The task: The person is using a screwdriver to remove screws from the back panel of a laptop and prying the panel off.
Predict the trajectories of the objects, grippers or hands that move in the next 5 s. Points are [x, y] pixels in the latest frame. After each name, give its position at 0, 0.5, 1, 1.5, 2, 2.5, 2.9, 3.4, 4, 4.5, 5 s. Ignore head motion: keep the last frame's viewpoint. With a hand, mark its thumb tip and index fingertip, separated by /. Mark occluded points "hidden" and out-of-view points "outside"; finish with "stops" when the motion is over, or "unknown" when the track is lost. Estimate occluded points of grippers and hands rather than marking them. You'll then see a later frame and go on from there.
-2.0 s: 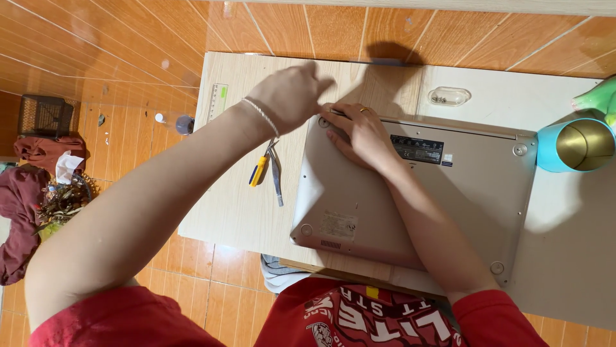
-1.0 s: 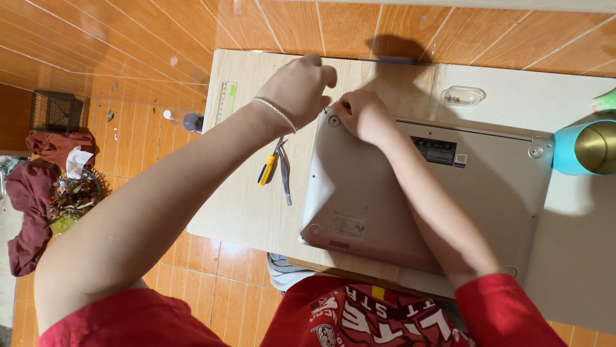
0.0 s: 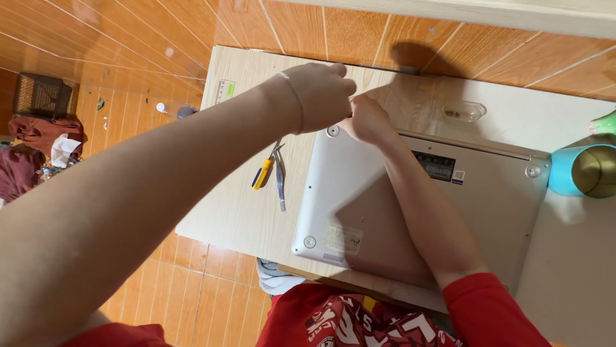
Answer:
left hand: [337, 115]/[338, 110] [312, 123]/[312, 117] [295, 113]/[295, 108] [313, 116]/[311, 100] [311, 113]/[309, 100] [338, 111]/[333, 100] [330, 114]/[352, 116] [325, 109]/[354, 103] [330, 114]/[350, 109] [302, 124]/[307, 118] [304, 130]/[306, 124]

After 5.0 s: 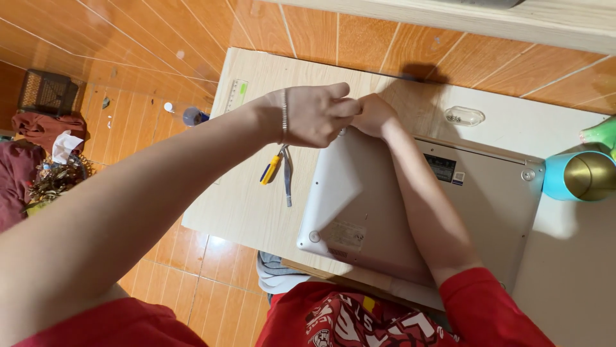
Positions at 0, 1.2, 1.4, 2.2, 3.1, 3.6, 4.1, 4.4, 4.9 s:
red and yellow screwdriver: hidden [339, 216] [345, 206] [410, 275] [418, 279] [389, 243] [376, 180] [390, 169] [451, 176]
small clear plastic screw tray: [464, 117] [474, 118] [482, 138] [472, 255] [466, 253] [492, 167] [488, 123] [499, 120] [499, 120]
tiny dark screw: hidden hidden hidden hidden [482, 265] [469, 235] [433, 172] [446, 164] [521, 188]
left hand: [316, 121]/[318, 116] [329, 216]/[335, 208] [338, 216]/[344, 202] [413, 288]/[408, 273] [422, 293]/[416, 277] [388, 246]/[383, 242] [376, 178]/[369, 180] [389, 167]/[383, 169] [451, 170]/[444, 175]
right hand: [343, 119]/[350, 119] [463, 128]/[475, 110] [466, 152]/[482, 133] [458, 260]/[484, 246] [454, 261]/[479, 246] [480, 177]/[497, 159] [479, 137]/[497, 118] [487, 161]/[506, 146] [483, 215]/[530, 204]

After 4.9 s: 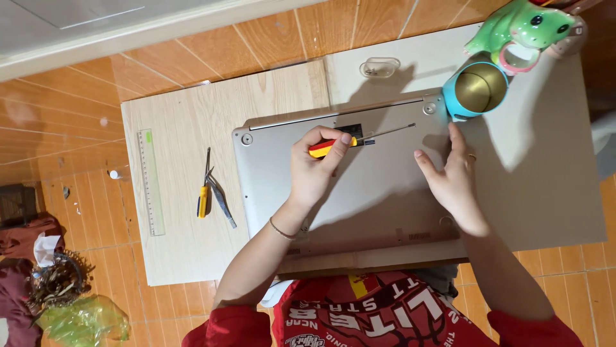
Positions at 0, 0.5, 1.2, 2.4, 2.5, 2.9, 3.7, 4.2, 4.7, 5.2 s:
red and yellow screwdriver: [350, 142] [336, 140] [375, 108] [384, 101] [385, 101] [378, 97] [377, 101] [375, 104] [377, 101] [378, 111]
tiny dark screw: [412, 124] [396, 122] [433, 97] [431, 95] [430, 96] [426, 90] [425, 91] [424, 92] [427, 89] [426, 95]
left hand: [346, 137]/[345, 143] [332, 134]/[334, 141] [374, 101]/[372, 111] [386, 93]/[379, 100] [386, 92]/[379, 100] [378, 89]/[374, 97] [379, 96]/[373, 101] [382, 101]/[375, 104] [383, 98]/[376, 102] [384, 107]/[377, 108]
right hand: [418, 155]/[454, 124] [449, 127]/[446, 113] [429, 117]/[423, 118] [432, 104]/[417, 115] [431, 103]/[416, 115] [427, 97]/[417, 112] [422, 100]/[415, 114] [424, 99]/[414, 108] [418, 107]/[413, 115] [432, 88]/[426, 116]

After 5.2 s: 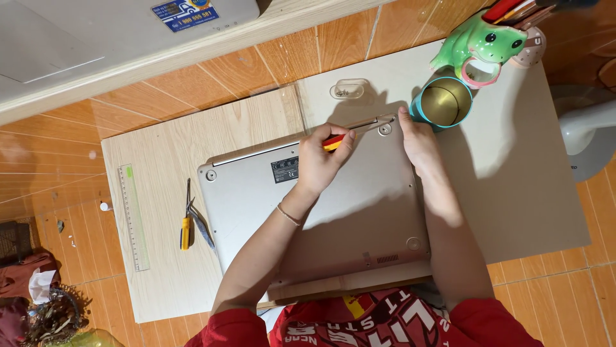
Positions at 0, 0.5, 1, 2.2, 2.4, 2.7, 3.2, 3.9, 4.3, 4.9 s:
right hand: [404, 107]/[402, 133] [397, 113]/[412, 142] [401, 113]/[410, 140] [401, 113]/[411, 139] [402, 114]/[405, 139] [400, 111]/[395, 134] stops

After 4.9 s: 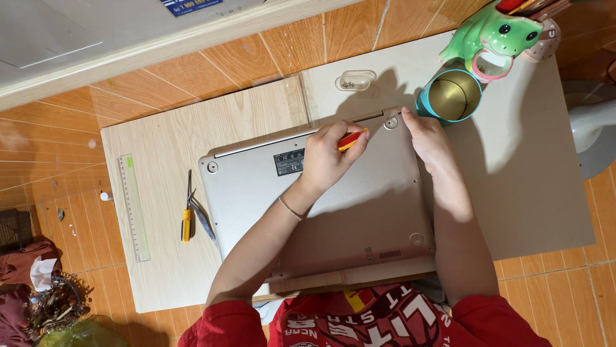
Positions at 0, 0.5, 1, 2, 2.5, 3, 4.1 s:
red and yellow screwdriver: [361, 135] [360, 134] [360, 135] [354, 138] [342, 136] [330, 106] [365, 98]
tiny dark screw: hidden hidden hidden hidden hidden [389, 94] [397, 78]
left hand: [368, 136]/[357, 135] [367, 135]/[357, 135] [366, 135]/[356, 135] [360, 138]/[351, 137] [343, 135]/[338, 135] [331, 106]/[329, 101] [366, 104]/[363, 91]
right hand: [406, 109]/[400, 130] [409, 109]/[398, 130] [408, 111]/[400, 132] [407, 113]/[403, 133] [407, 119]/[402, 123] [394, 120]/[403, 142] [388, 135]/[388, 130]

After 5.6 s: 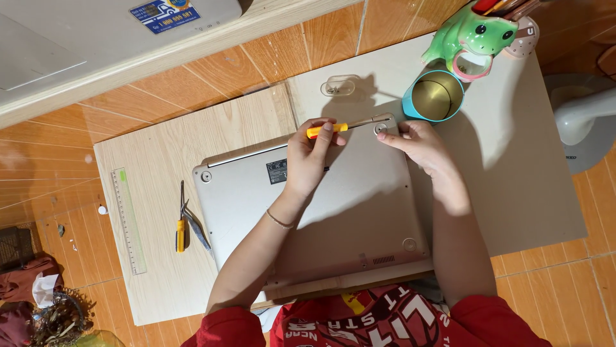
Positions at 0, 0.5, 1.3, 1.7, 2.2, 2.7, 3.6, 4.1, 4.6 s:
red and yellow screwdriver: [341, 127] [343, 125] [339, 125] [313, 130] [307, 138] [306, 145] [307, 144] [352, 113] [360, 105]
left hand: [329, 125]/[336, 123] [330, 121]/[338, 120] [327, 120]/[334, 120] [298, 127]/[308, 126] [292, 136]/[303, 134] [290, 144]/[300, 140] [293, 143]/[302, 138] [349, 111]/[347, 105] [365, 101]/[359, 100]
right hand: [380, 138]/[382, 135] [381, 132]/[384, 139] [392, 116]/[404, 141] [393, 114]/[402, 136] [393, 115]/[401, 136] [392, 116]/[409, 139] [392, 115]/[411, 140] [395, 115]/[392, 130] [388, 117]/[390, 134]

